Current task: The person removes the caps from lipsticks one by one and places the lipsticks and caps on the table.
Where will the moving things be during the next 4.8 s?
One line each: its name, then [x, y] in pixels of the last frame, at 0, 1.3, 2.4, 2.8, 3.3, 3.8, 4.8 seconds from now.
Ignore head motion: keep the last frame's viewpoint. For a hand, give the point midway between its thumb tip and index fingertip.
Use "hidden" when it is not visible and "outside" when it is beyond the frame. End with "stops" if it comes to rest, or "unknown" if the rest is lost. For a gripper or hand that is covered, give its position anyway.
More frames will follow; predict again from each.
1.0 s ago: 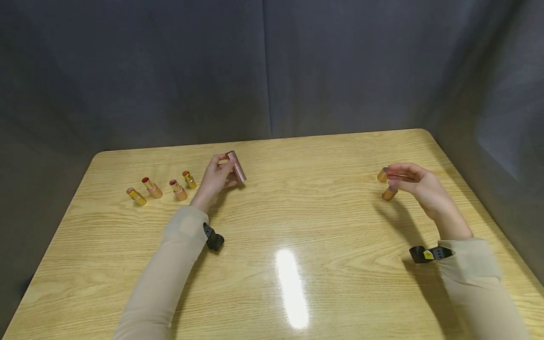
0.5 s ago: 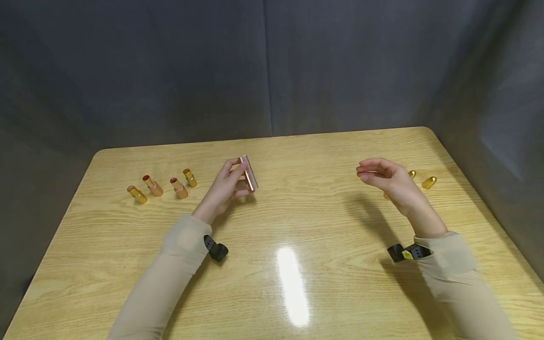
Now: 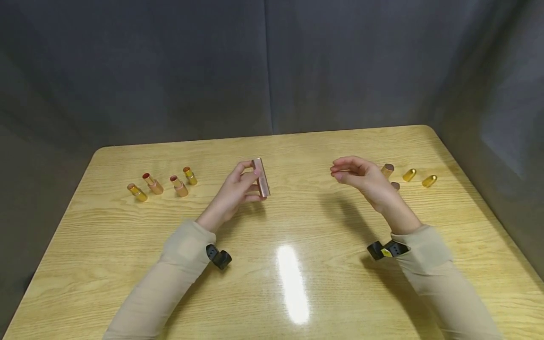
rose-gold lipstick body: [264, 189] [279, 194] [280, 197] [281, 197] [280, 198] [280, 196] [273, 194]
rose-gold lipstick cap: [259, 168] [285, 179] [286, 175] [288, 175] [288, 175] [289, 173] [303, 161]
left hand: [261, 168] [283, 186] [285, 184] [286, 184] [286, 183] [286, 182] [279, 180]
right hand: [332, 170] [291, 178] [288, 174] [289, 173] [288, 173] [290, 172] [304, 159]

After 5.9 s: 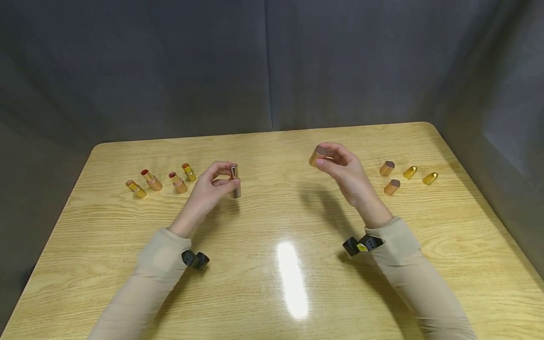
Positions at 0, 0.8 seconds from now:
rose-gold lipstick body: [235, 186] [202, 185]
rose-gold lipstick cap: [319, 156] [341, 153]
left hand: [241, 174] [211, 172]
right hand: [317, 156] [337, 152]

